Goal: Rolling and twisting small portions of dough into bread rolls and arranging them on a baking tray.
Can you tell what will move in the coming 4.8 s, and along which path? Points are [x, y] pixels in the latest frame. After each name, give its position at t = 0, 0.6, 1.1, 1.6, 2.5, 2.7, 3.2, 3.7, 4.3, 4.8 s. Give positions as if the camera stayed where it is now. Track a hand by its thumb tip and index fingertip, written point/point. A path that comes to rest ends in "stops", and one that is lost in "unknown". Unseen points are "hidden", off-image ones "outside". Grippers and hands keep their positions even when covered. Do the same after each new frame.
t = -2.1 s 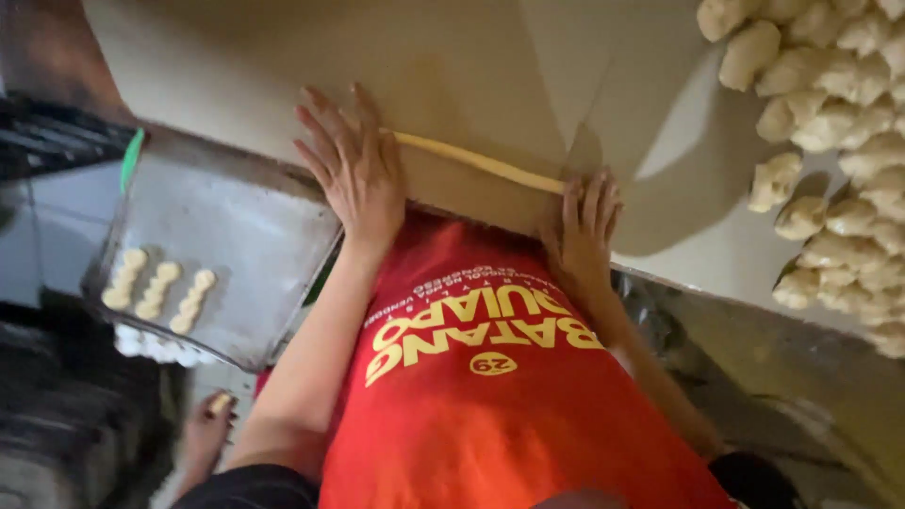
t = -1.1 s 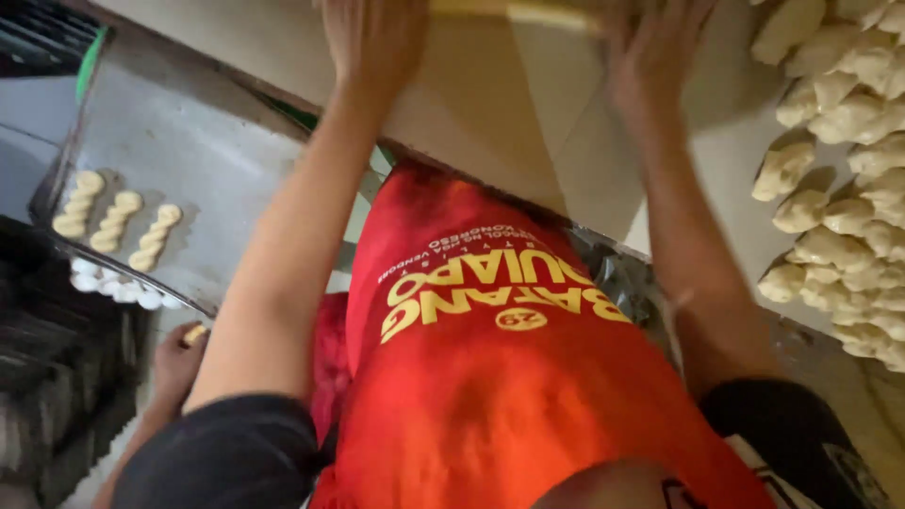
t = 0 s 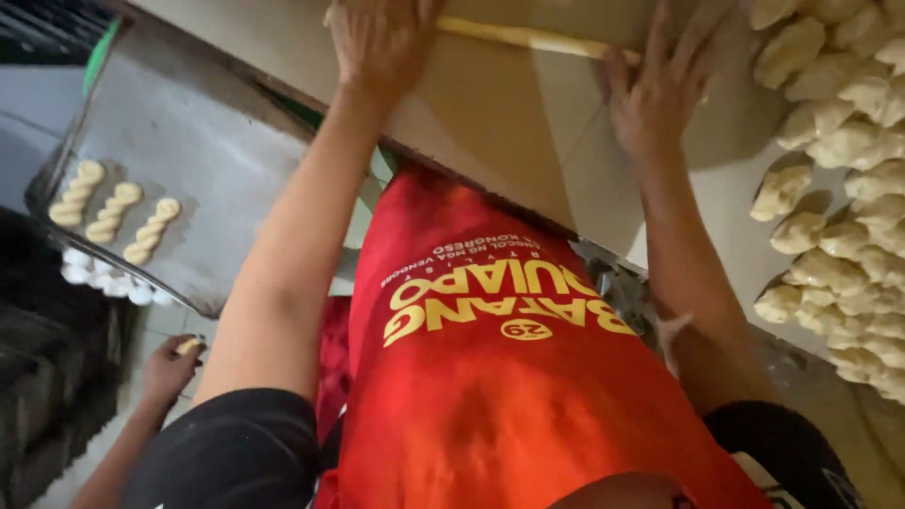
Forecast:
dough piece (rope, then twist): [520, 38] [355, 13] outside [555, 63] [625, 117] [641, 132] [627, 121] [585, 58] [579, 73] outside
left hand: [435, 1]/outside [326, 159]/[287, 106] [271, 100]/[205, 52] [400, 74]/[375, 3] [515, 108]/[528, 36] [517, 107]/[534, 37] [528, 41]/outside [446, 45]/outside [466, 193]/[490, 156] outside
right hand: [601, 60]/[655, 11] [363, 122]/[362, 49] [350, 58]/outside [575, 133]/[653, 111] [551, 134]/[602, 92] [552, 135]/[616, 96] [535, 134]/[622, 66] outside [439, 138]/[461, 123] [596, 46]/outside

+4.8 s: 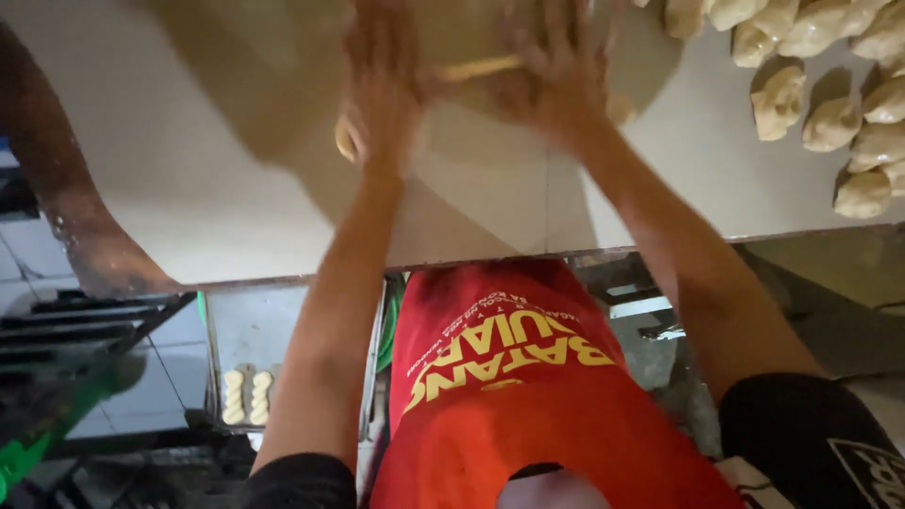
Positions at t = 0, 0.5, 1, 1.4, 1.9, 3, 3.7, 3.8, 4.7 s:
dough piece (rope, then twist): [478, 68] [465, 105] [465, 162] [470, 140] [478, 144] [492, 136] [490, 191] [484, 190] [374, 196]
left hand: [434, 77]/[399, 21] [343, 133]/[303, 89] [448, 143]/[435, 94] [351, 103]/[311, 83] [326, 110]/[288, 79] [366, 139]/[321, 99] [394, 214]/[348, 184] [480, 215]/[462, 177] [347, 207]/[340, 216]
right hand: [495, 97]/[506, 18] [552, 126]/[592, 58] [474, 127]/[480, 84] [569, 95]/[605, 49] unknown

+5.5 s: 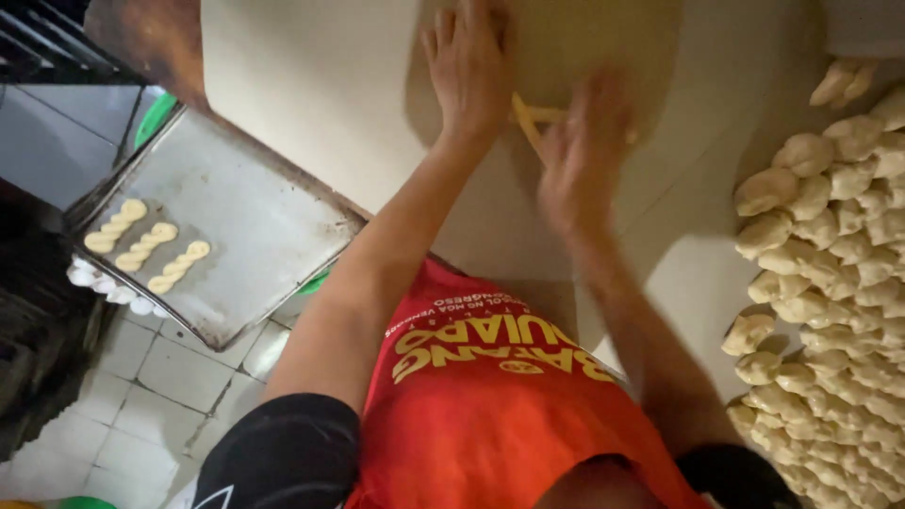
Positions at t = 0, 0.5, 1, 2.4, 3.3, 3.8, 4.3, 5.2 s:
dough piece (rope, then twist): [534, 116] [562, 103] [596, 49] [608, 39] [207, 292] stops
dough piece (lump, then rope): [747, 334] [747, 334] [747, 334] hidden hidden hidden [748, 326] [529, 156]
left hand: [503, 18]/[489, 14] [554, 35]/[526, 10] [667, 60]/[640, 42] [558, 28]/[561, 2] [168, 329]/[123, 323] [231, 291]/[217, 277] [217, 272]/[217, 250] [553, 184]/[554, 127]
right hand: [551, 119]/[585, 71] [538, 143]/[586, 98] [665, 93]/[704, 74] [655, 48]/[670, 45] [213, 271]/[218, 258] [413, 305]/[407, 293] [747, 337]/[746, 336] [487, 173]/[522, 138]

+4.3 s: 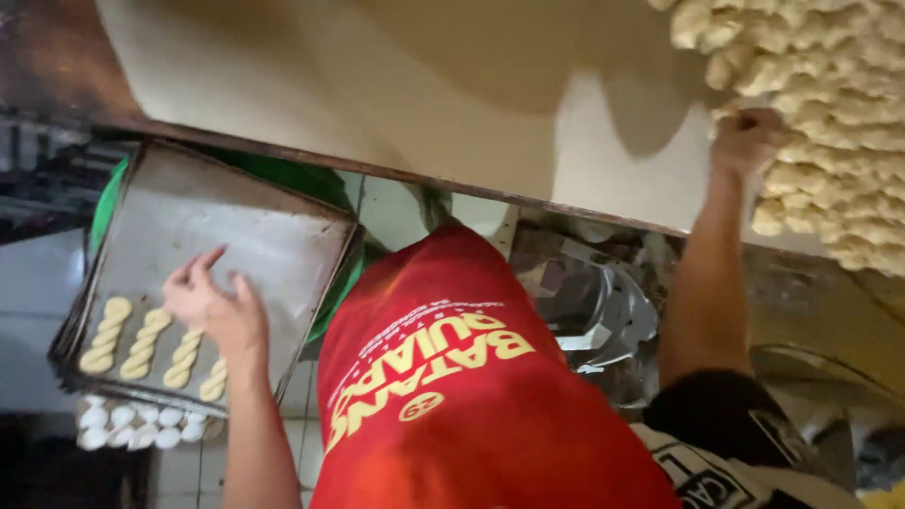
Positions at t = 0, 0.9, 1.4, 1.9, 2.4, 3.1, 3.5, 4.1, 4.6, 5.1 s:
dough piece (lump, then rope): [735, 119] [467, 20] outside [482, 48] outside [483, 8] [482, 40] [487, 86] [476, 53] [467, 69]
left hand: [226, 278]/[217, 253] [501, 32]/outside outside [460, 25]/outside outside outside outside [468, 160]/[463, 116] [370, 82]/[316, 51] [282, 85]/[242, 47]
right hand: [740, 121]/[739, 118] [439, 61]/[453, 15] [454, 5]/outside [469, 20]/outside unknown

